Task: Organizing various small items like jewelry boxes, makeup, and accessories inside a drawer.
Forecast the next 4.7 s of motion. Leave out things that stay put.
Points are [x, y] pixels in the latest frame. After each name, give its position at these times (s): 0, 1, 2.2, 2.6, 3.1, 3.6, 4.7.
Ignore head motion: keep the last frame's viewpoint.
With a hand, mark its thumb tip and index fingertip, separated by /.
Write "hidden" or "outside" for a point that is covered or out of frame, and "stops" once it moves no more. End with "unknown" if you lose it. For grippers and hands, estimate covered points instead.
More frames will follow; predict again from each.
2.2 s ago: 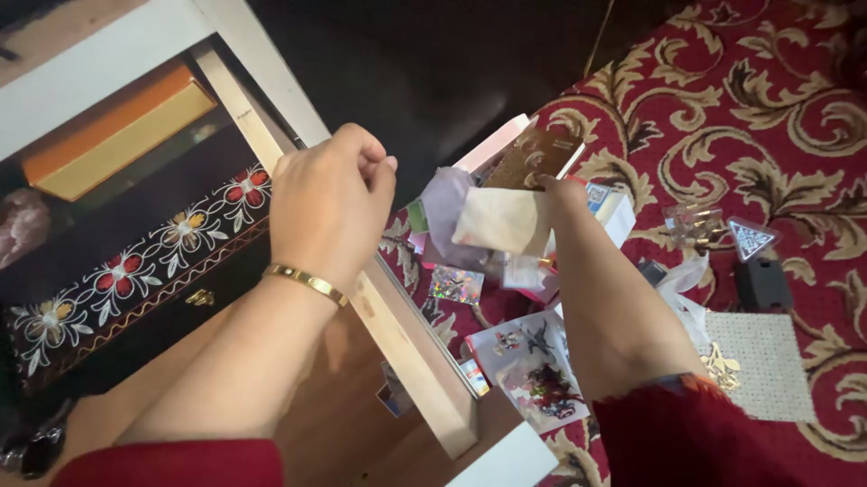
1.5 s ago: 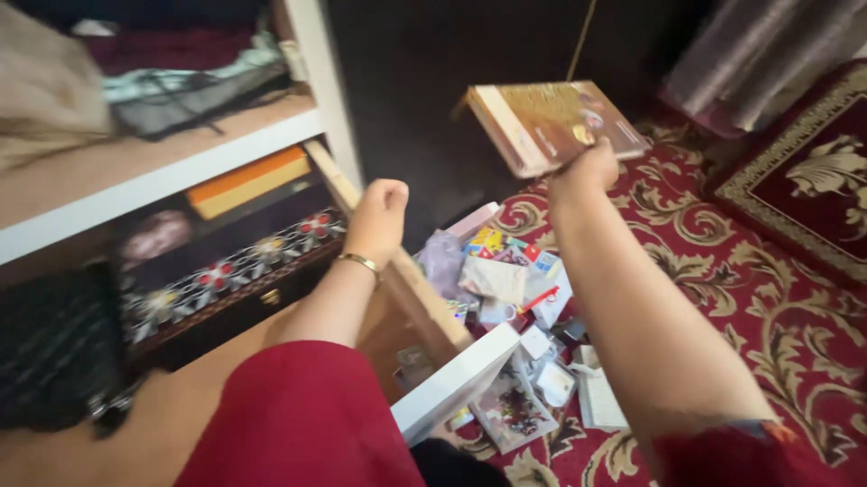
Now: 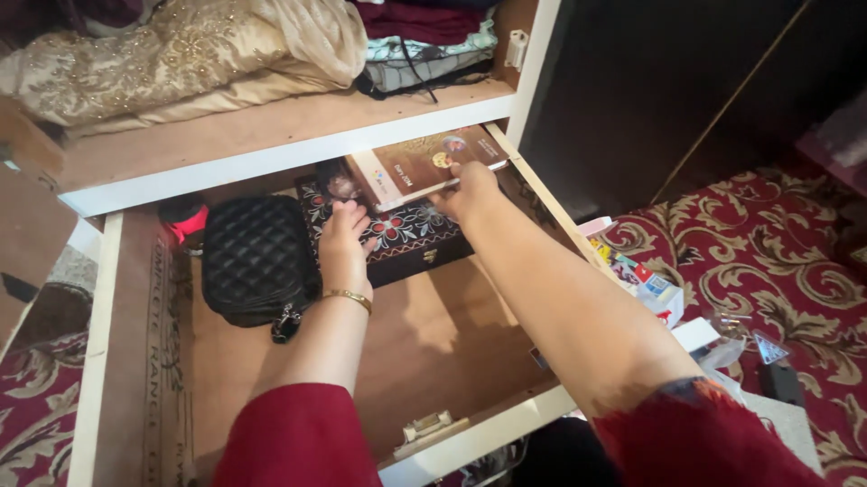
brown diary: [427, 162] [428, 149] [326, 187] [267, 208] [276, 211] [250, 214] [312, 213]
orange gift box: [427, 145] [427, 145] [427, 145] [427, 145] [424, 147] [413, 166] [354, 183]
left hand: [339, 205]/[354, 202] [364, 206]/[385, 207] [284, 221]/[282, 216] [208, 247]/[196, 242] [199, 258]/[207, 249] [178, 265]/[188, 257] [308, 234]/[293, 208]
right hand: [453, 169]/[449, 162] [430, 149]/[428, 152] [329, 211]/[330, 215] [391, 156]/[402, 169] [376, 169]/[393, 141] [423, 164]/[432, 162] [367, 194]/[364, 197]

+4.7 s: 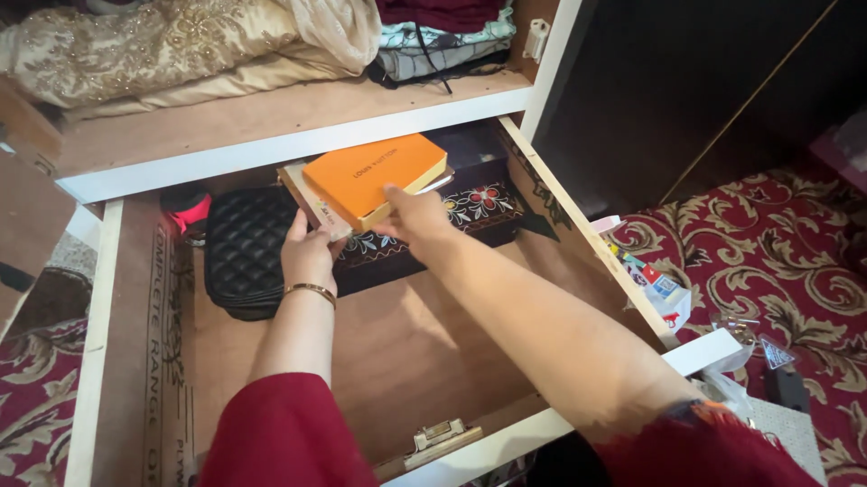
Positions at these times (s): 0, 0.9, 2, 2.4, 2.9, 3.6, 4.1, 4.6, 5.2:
brown diary: [332, 206] [433, 174] [429, 163] [436, 158] [428, 161] [434, 140] stops
orange gift box: [375, 176] [443, 147] [439, 139] [441, 122] stops
superhero pouch with red zipper: hidden hidden hidden hidden hidden hidden [719, 312] [674, 304] [644, 298]
left hand: [327, 227]/[312, 199] [343, 232]/[330, 208] [339, 230]/[331, 210] [340, 229]/[335, 216] [326, 215]/[325, 203] [355, 193]/[359, 186] [624, 202]/[617, 194] [646, 208]/[633, 200] [638, 213]/[632, 203]
right hand: [389, 188]/[385, 191] [438, 148]/[431, 162] [439, 151]/[427, 149] [463, 166]/[456, 165] [456, 148]/[452, 148] [598, 108]/[596, 110] [694, 209]/[689, 209] [641, 288]/[637, 284] [639, 311]/[635, 310]

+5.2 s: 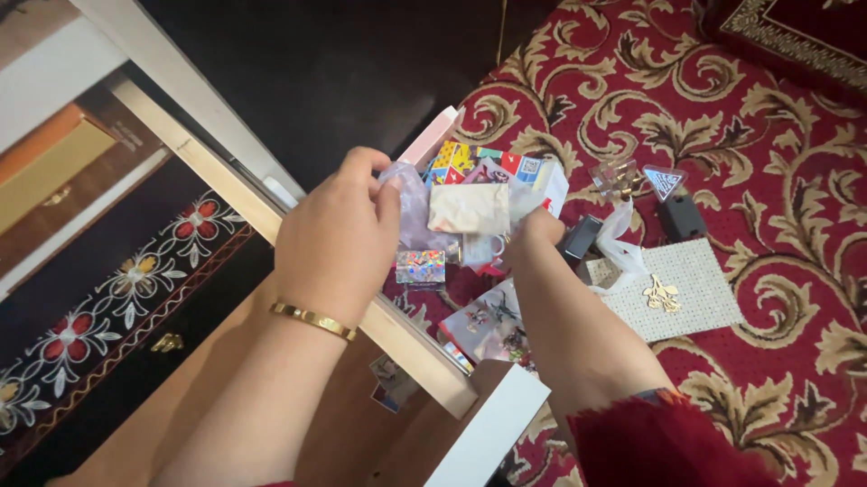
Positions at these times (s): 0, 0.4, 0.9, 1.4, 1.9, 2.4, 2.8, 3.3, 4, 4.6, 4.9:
superhero pouch with red zipper: [522, 210] [523, 211] [523, 212] [519, 178] [550, 159] [457, 138] [400, 162] [432, 177] [488, 324] [487, 291] [560, 368]
cream cloth pouch: [469, 208] [469, 208] [469, 208] [475, 193] [497, 210] [491, 232] stops
left hand: [391, 186]/[382, 169] [399, 180]/[387, 162] [395, 182]/[383, 164] [393, 177]/[379, 166] [392, 173]/[376, 166] [378, 174]/[356, 140] [370, 150]/[308, 93] [369, 154]/[329, 100] [400, 246]/[388, 224] [407, 181]/[396, 200] [359, 90]/[387, 144]
right hand: [532, 211]/[530, 209] [517, 228]/[524, 223] [508, 224]/[510, 232] [529, 180]/[527, 182] [572, 133]/[572, 137] [487, 68]/[481, 65] [435, 53]/[426, 58] [442, 84]/[443, 91] [416, 147]/[427, 153] [404, 176]/[400, 194] [393, 130]/[395, 146]

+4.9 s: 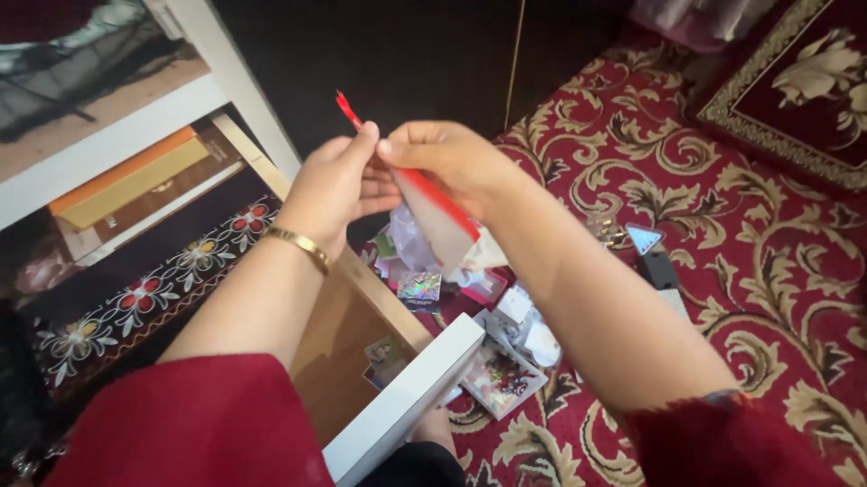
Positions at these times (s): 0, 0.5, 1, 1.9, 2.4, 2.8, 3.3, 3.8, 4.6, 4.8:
superhero pouch with red zipper: [427, 210] hidden outside outside outside outside outside outside outside outside
left hand: [367, 121]/[386, 158] outside outside outside outside outside outside outside outside outside
right hand: [387, 144]/[389, 156] outside outside outside outside outside outside [64, 333]/[53, 326] outside outside

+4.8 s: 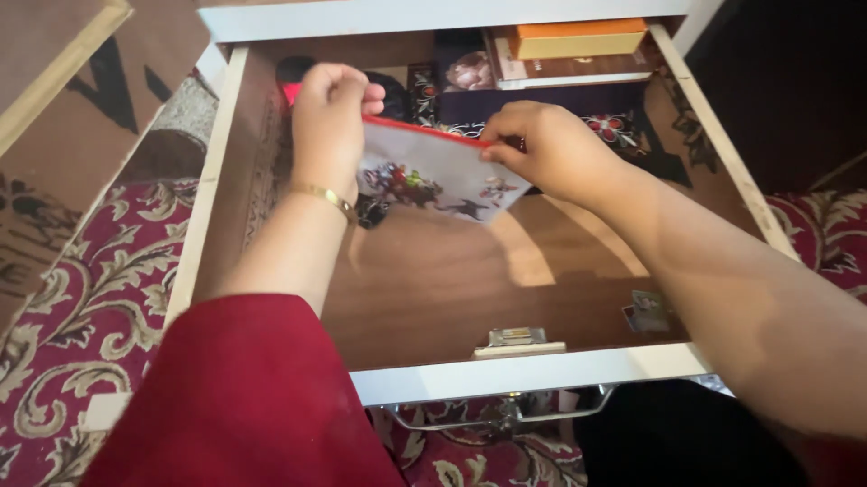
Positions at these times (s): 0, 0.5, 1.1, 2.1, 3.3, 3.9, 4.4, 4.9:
superhero pouch with red zipper: [433, 172] [342, 265] [370, 294] [438, 285] stops
small white box: hidden hidden hidden hidden hidden hidden [690, 351] [693, 393]
left hand: [358, 72]/[364, 76] [325, 82]/[324, 93] [354, 123]/[342, 127] [572, 131]/[555, 133] [835, 206]/[825, 196] stops
right hand: [485, 156]/[490, 145] [402, 229]/[391, 220] [393, 246]/[394, 247] [702, 109]/[695, 113] [690, 315]/[690, 316] [689, 320]/[696, 299] [740, 348]/[736, 344] [687, 354]/[700, 327]

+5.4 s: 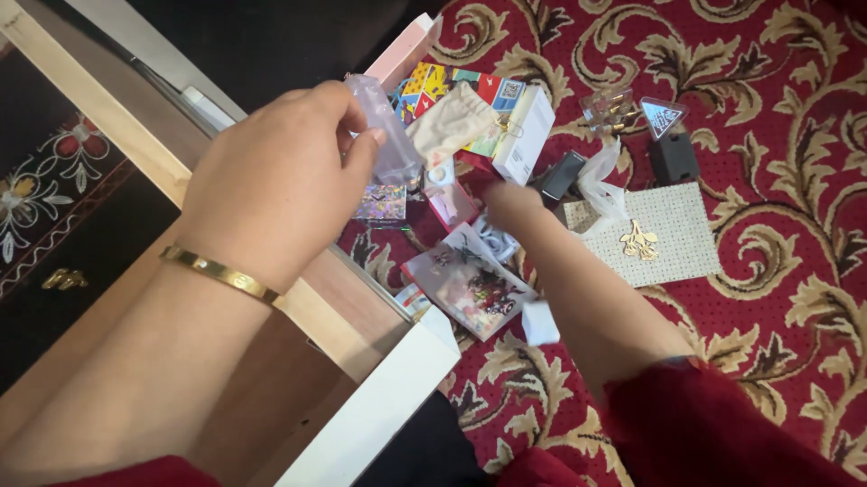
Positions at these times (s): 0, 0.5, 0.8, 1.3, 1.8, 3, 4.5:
small white box: [539, 322] [527, 379] [527, 379] [527, 379] [527, 379] [527, 379] hidden
packet of white hair ties: [497, 241] [498, 216] [503, 229] [474, 228] [474, 216] hidden outside
clear plastic bag with white label: hidden hidden [515, 213] [485, 198] [484, 190] outside hidden
left hand: [371, 141]/[350, 134] [370, 138]/[352, 131] [371, 136]/[357, 130] [382, 137]/[360, 134] [389, 136]/[372, 135] outside outside
right hand: [490, 217]/[492, 213] [512, 192]/[521, 184] [504, 219]/[531, 231] [488, 208]/[507, 216] [478, 209]/[487, 218] outside unknown

